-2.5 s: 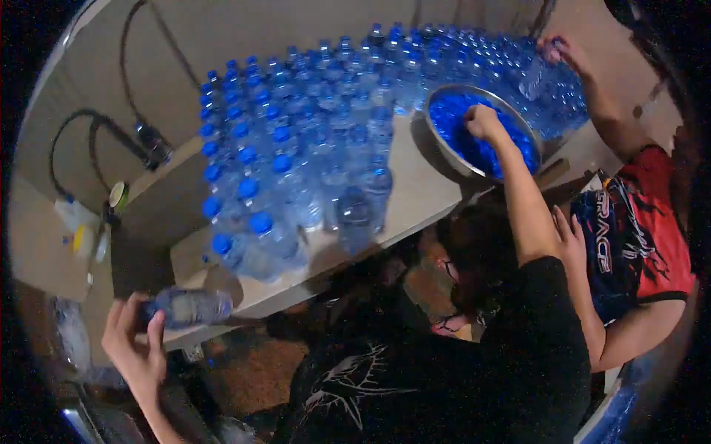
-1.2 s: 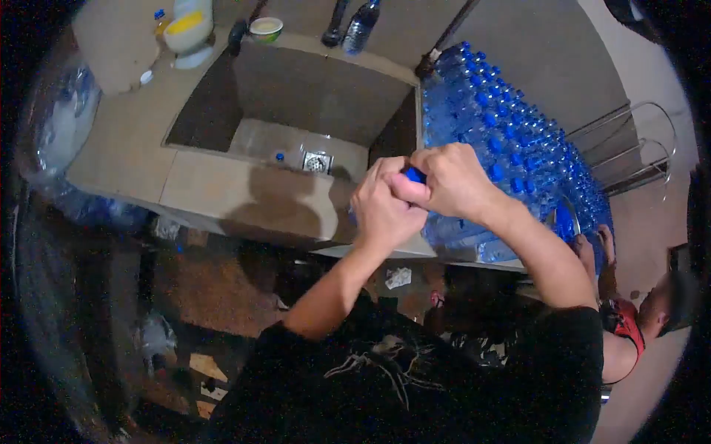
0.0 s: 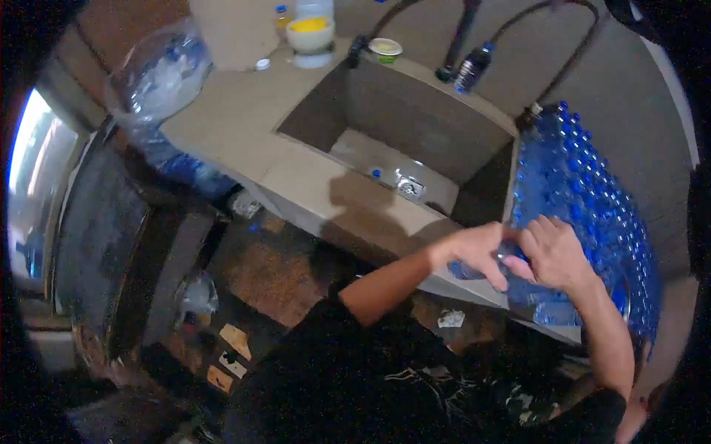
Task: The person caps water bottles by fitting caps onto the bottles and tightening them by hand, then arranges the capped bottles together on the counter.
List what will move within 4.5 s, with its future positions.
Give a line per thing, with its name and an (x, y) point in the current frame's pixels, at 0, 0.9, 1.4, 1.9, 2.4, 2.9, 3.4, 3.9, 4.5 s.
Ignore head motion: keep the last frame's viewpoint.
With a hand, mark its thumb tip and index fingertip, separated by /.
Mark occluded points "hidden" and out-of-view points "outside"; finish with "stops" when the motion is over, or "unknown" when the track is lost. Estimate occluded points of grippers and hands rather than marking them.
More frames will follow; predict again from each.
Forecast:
clear plastic water bottle: (478, 266) (523, 337) (561, 296) stops
blue bottle cap: (508, 249) (568, 335) (592, 287) stops
clear plastic water bottle: (473, 68) (473, 68) (473, 68) (473, 68) (471, 62) (484, 92) (480, 239) (479, 244) (490, 240)
blue bottle cap: hidden hidden hidden hidden hidden hidden hidden (637, 314) (533, 233)
left hand: (501, 290)/(520, 254) (540, 347)/(554, 320) (529, 325)/(540, 306) (509, 213)/(497, 191) (495, 76)/(467, 53) (512, 97)/(498, 72) (510, 261)/(507, 238) (509, 268)/(509, 225) (511, 260)/(518, 230)
right hand: (507, 263)/(527, 243) (571, 338)/(578, 333) (592, 299)/(602, 291) (573, 358)/(573, 355) (576, 386)/(576, 386) (614, 333)/(623, 329) (605, 317)/(606, 316) (632, 317)/(642, 304) (543, 247)/(535, 219)

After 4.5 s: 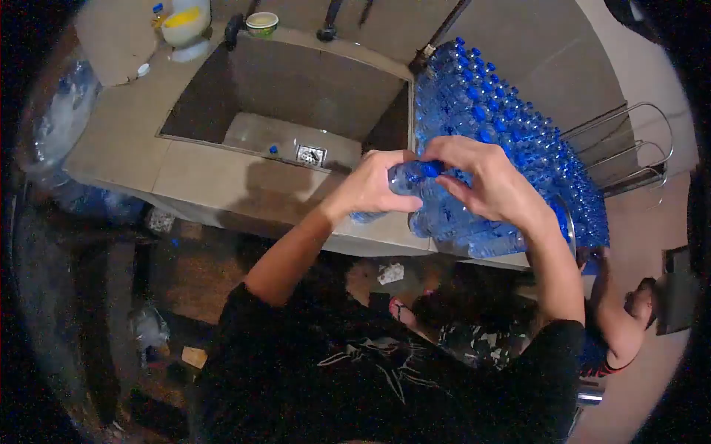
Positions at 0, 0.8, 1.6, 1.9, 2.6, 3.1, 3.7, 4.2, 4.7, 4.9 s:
clear plastic water bottle: (391, 189) (403, 184) (409, 196) (420, 180) (557, 99) (636, 223) (637, 117) (412, 29) (404, 45) (410, 48)
blue bottle cap: (431, 169) (422, 165) (432, 169) (436, 171) (602, 221) (643, 241) hidden (422, 2) (413, 26) (419, 26)
left hand: (417, 205)/(419, 172) (427, 203)/(414, 146) (435, 193)/(420, 162) (438, 208)/(427, 145) (574, 146)/(571, 117) (629, 228)/(644, 215) (653, 156)/(649, 137) (426, 37)/(408, 14) (401, 67)/(391, 46) (406, 70)/(394, 45)
right hand: (449, 182)/(429, 153) (399, 166)/(429, 170) (427, 159)/(440, 186) (434, 171)/(447, 153) (558, 217)/(574, 190) (594, 264)/(599, 253) (577, 283)/(577, 275) (558, 307)/(556, 303) (541, 291)/(540, 292) (542, 278)/(540, 277)

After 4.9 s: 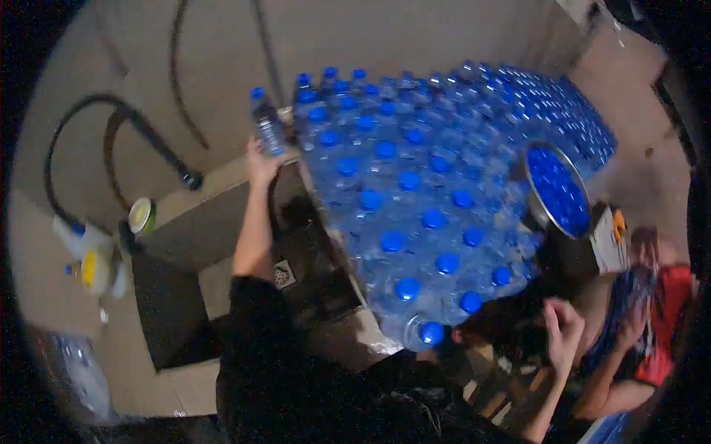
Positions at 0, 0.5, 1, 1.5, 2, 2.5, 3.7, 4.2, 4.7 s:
clear plastic water bottle: hidden hidden (397, 91) (395, 78) (483, 173) (290, 401) (290, 363) (289, 387) (294, 392)
blue bottle cap: hidden hidden hidden (587, 205) (595, 203) outside hidden hidden hidden
left hand: (281, 153)/(252, 137) (394, 132)/(386, 116) (402, 78)/(388, 64) (393, 52)/(373, 42) unknown
right hand: (551, 308)/(550, 304) (555, 203)/(555, 193) (560, 203)/(558, 195) (581, 205)/(583, 199) (585, 196)/(587, 181) (398, 393)/(372, 382) (268, 382)/(279, 370) (274, 390)/(273, 371) (278, 395)/(284, 367)

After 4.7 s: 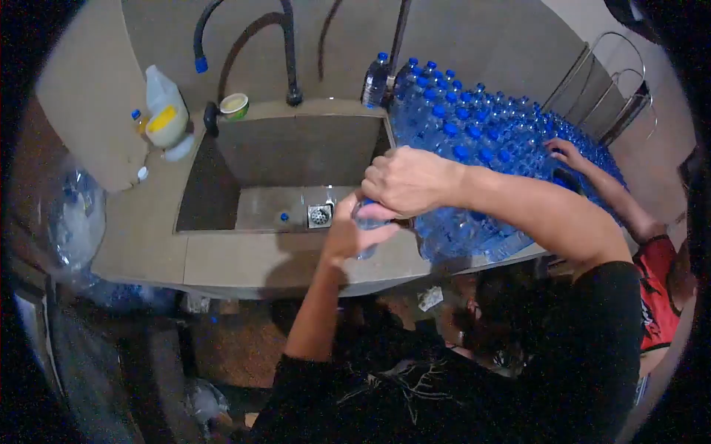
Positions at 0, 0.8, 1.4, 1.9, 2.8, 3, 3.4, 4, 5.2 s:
clear plastic water bottle: (368, 228) (374, 219) (421, 204) (514, 67) (519, 90) (520, 94) (522, 104) hidden hidden
blue bottle cap: hidden (383, 202) (449, 162) (533, 46) (527, 77) (526, 84) (523, 96) hidden hidden
clear plastic water bottle: hidden hidden hidden hidden (486, 106) (474, 105) (515, 64) (387, 219) (364, 231)
blue bottle cap: hidden hidden hidden hidden hidden hidden (573, 202) (502, 134) (381, 194)
left hand: (397, 228)/(380, 198) (400, 219)/(375, 195) (406, 231)/(367, 198) (307, 323)/(297, 320) (490, 104)/(481, 90) (479, 104)/(471, 90) (520, 39)/(511, 27) (389, 197)/(386, 177) (393, 234)/(389, 200)
right hand: (366, 209)/(382, 187) (367, 203)/(391, 191) (416, 160)/(428, 151) (504, 36)/(510, 37) (574, 200)/(577, 196) (564, 220)/(565, 210) (573, 204)/(574, 198) (504, 150)/(500, 126) (364, 201)/(387, 186)

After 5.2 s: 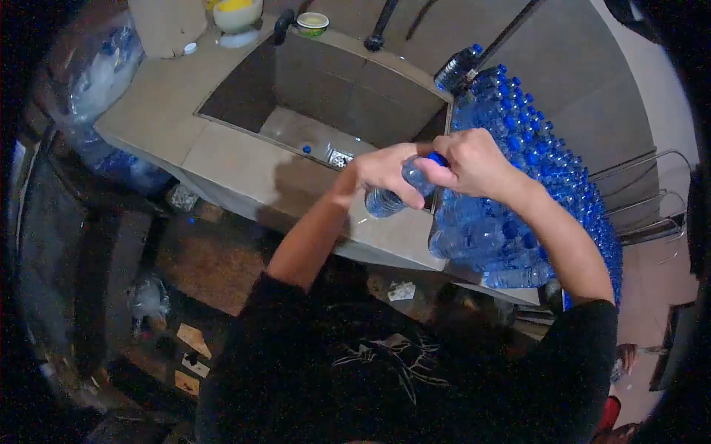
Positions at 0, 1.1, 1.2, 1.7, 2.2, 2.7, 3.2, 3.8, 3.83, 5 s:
clear plastic water bottle: (398, 191) (414, 209) (425, 196) (442, 198) (602, 129) (540, 139) hidden hidden hidden hidden
blue bottle cap: (435, 162) hidden hidden (462, 195) hidden hidden hidden hidden hidden hidden
clear plastic water bottle: hidden hidden hidden hidden hidden hidden (537, 153) (618, 150) (618, 151) (385, 189)
left hand: (427, 207)/(436, 174) (442, 230)/(444, 198) (455, 211)/(444, 182) (455, 218)/(437, 171) (300, 220)/(289, 202) (504, 173)/(510, 148) (544, 155)/(547, 138) (638, 132)/(635, 118) (642, 132)/(639, 118) (424, 189)/(423, 159)
right hand: (419, 160)/(443, 159) (436, 191)/(451, 181) (438, 178)/(453, 184) (457, 209)/(465, 189) (634, 124)/(630, 134) (541, 131)/(546, 125) (572, 269)/(577, 268) (581, 264)/(583, 260) (582, 262)/(584, 258) (430, 169)/(411, 149)

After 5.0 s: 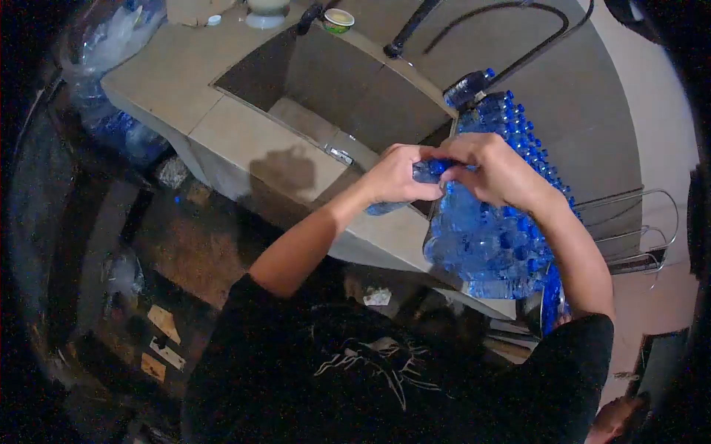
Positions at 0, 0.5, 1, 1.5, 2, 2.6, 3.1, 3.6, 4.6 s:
clear plastic water bottle: (402, 189) (420, 187) (432, 178) (418, 198) (418, 207) (601, 183) (536, 183) hidden hidden
clear plastic water bottle: hidden hidden hidden hidden hidden hidden hidden (548, 204) (590, 177)
left hand: (440, 194)/(441, 167) (446, 205)/(450, 158) (444, 170)/(447, 161) (426, 218)/(437, 186) (454, 207)/(429, 163) (345, 211)/(340, 197) (522, 229)/(527, 212) (551, 208)/(552, 190) (628, 159)/(621, 139)
right hand: (453, 176)/(439, 156) (436, 165)/(454, 167) (448, 162)/(454, 175) (447, 193)/(457, 179) (448, 187)/(453, 192) (634, 179)/(627, 184) (540, 172)/(545, 169) (547, 297)/(555, 293) (578, 276)/(582, 267)

